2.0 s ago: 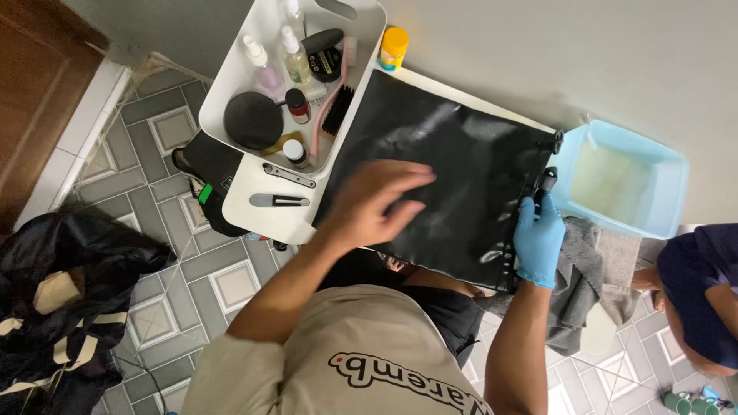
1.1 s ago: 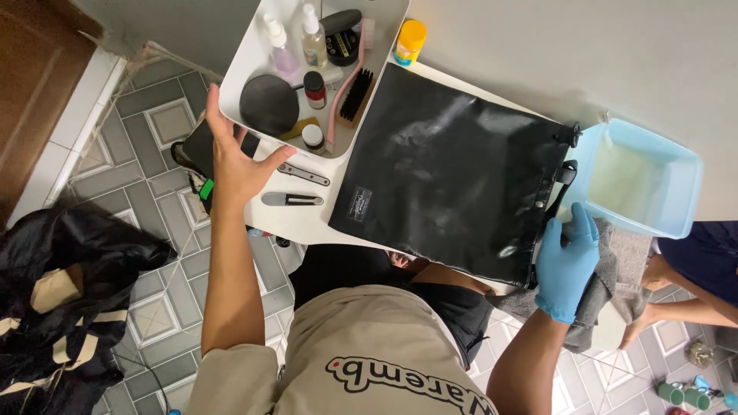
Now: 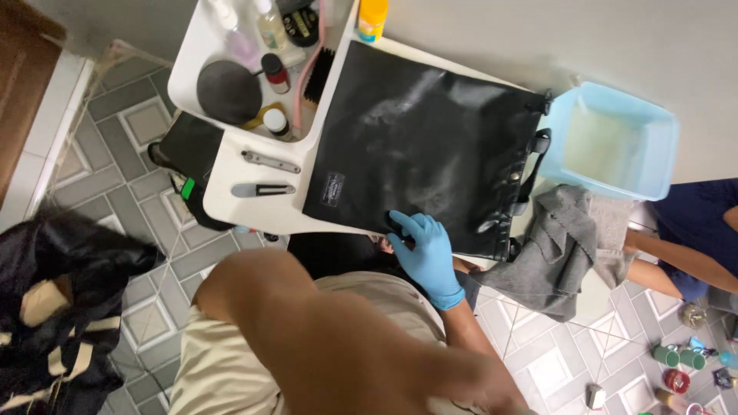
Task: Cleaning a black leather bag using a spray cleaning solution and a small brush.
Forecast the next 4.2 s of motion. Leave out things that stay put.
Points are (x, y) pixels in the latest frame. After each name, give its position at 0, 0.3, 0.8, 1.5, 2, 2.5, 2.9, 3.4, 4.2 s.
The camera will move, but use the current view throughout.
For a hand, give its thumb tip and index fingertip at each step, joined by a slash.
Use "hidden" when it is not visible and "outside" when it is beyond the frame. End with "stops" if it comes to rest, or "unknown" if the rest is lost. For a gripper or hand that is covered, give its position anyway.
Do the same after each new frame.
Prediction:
clear spray bottle with purple liquid: (236, 38) (236, 38) (236, 38) (236, 38) (236, 38) (236, 38) (236, 38) (231, 37) (426, 231)
left hand: (415, 279)/(429, 301) (374, 233)/(382, 267) (350, 194)/(353, 187) (378, 189)/(382, 185) (269, 202)/(277, 192) (277, 180)/(276, 176) (215, 41)/(179, 1) (218, 20)/(213, 13) (433, 216)/(436, 181)
right hand: (391, 236)/(391, 218) (395, 232)/(396, 216) (433, 224)/(431, 209) (449, 218)/(446, 202) (445, 220)/(440, 204) (445, 219)/(440, 205) (447, 215)/(439, 202) (447, 216)/(439, 201) (414, 248)/(442, 185)

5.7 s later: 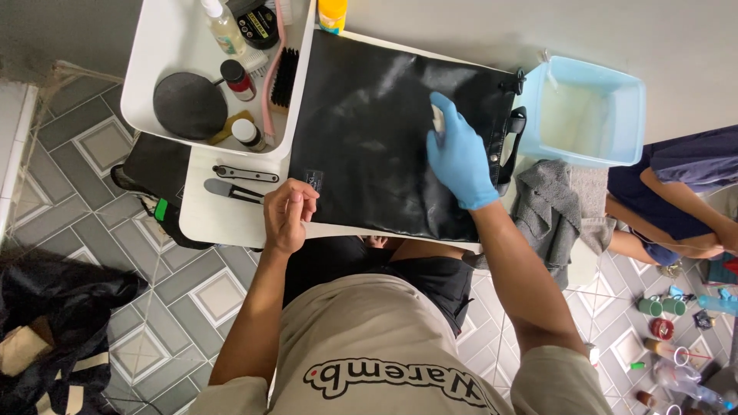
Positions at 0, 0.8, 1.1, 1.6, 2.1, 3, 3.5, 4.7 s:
clear spray bottle with purple liquid: (439, 124) (347, 120) (363, 176) (514, 165) (431, 108) (189, 48) (174, 39) (202, 11)
left hand: (297, 193)/(318, 200) (293, 192)/(318, 198) (292, 193)/(318, 198) (294, 193)/(318, 200) (292, 194)/(318, 199) (216, 206)/(228, 205) (194, 183)/(192, 177) (204, 50)/(199, 28)
right hand: (434, 135)/(435, 95) (347, 125)/(330, 100) (368, 182)/(344, 156) (506, 170)/(514, 135) (427, 118)/(429, 76) (187, 31)/(187, 25) (187, 34)/(165, 14) (478, 231)/(471, 217)

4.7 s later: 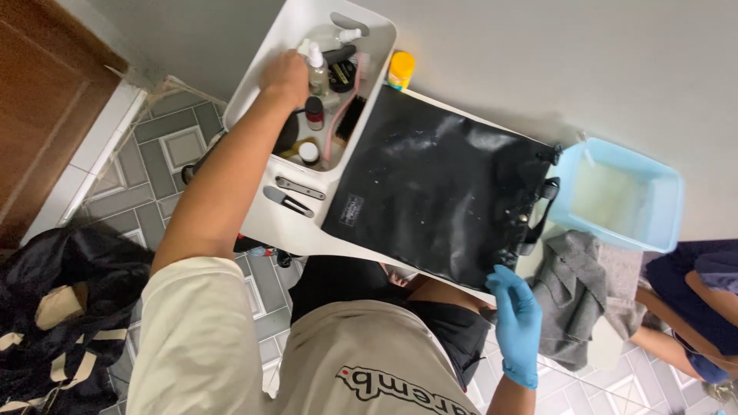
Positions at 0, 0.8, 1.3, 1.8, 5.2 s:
clear spray bottle with purple liquid: (300, 60) (293, 59) (283, 67) (299, 79) (299, 79)
left hand: (294, 88)/(294, 71) (304, 76)/(282, 45) (292, 70)/(275, 49) (308, 53)/(285, 18) unknown
right hand: (500, 285)/(495, 270) (490, 292)/(480, 273) (624, 208)/(616, 186) (585, 158)/(586, 154) (396, 196)/(392, 189)

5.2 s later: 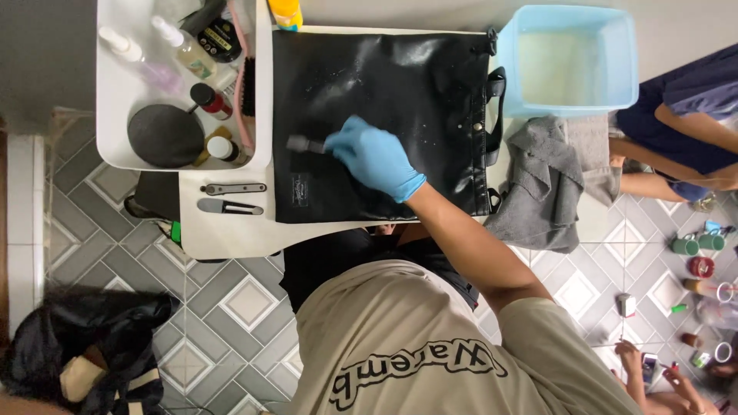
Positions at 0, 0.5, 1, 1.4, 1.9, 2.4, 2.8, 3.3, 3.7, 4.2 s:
small grey toothbrush: (321, 148) (326, 140) (358, 140) (353, 171) (369, 152) (365, 111) (358, 99) (365, 94) (367, 98) (368, 90)
right hand: (336, 153)/(329, 148) (341, 148)/(337, 146) (372, 150)/(369, 146) (368, 170)/(365, 166) (384, 154)/(384, 150) (380, 113)/(384, 111) (377, 102)/(374, 101) (388, 98)/(379, 97) (388, 100)/(379, 99) (389, 94)/(381, 92)

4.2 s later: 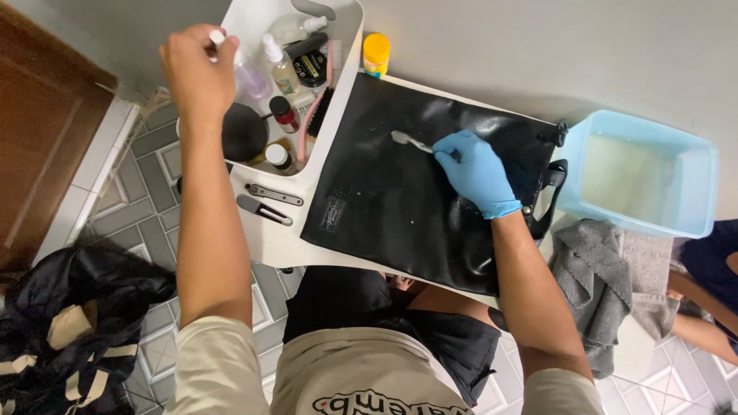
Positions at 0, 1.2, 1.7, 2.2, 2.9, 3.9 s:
clear spray bottle with purple liquid: (243, 71) (428, 311) (440, 298) (462, 285) (456, 295) (345, 94)
left hand: (233, 36)/(231, 42) (478, 350)/(468, 350) (476, 314)/(473, 317) (512, 273)/(524, 298) (502, 301)/(522, 304) (347, 45)/(367, 58)

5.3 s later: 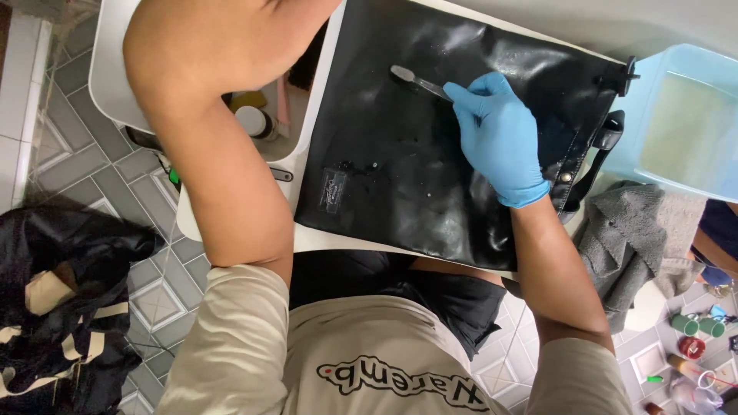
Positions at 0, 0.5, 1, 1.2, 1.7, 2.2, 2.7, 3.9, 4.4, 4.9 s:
clear spray bottle with purple liquid: hidden hidden hidden outside outside outside (331, 54) (380, 206) (380, 205) (378, 196)
small grey toothbrush: (434, 89) (392, 134) (367, 175) (365, 165) (395, 123) (388, 147) (415, 172) (466, 166) (463, 177) (479, 170)
right hand: (449, 113)/(436, 98) (416, 153)/(399, 145) (396, 174)/(374, 165) (396, 166)/(376, 155) (415, 140)/(406, 130) (417, 154)/(409, 151) (447, 174)/(441, 165) (484, 182)/(476, 169) (484, 184)/(479, 174) (488, 193)/(484, 187)

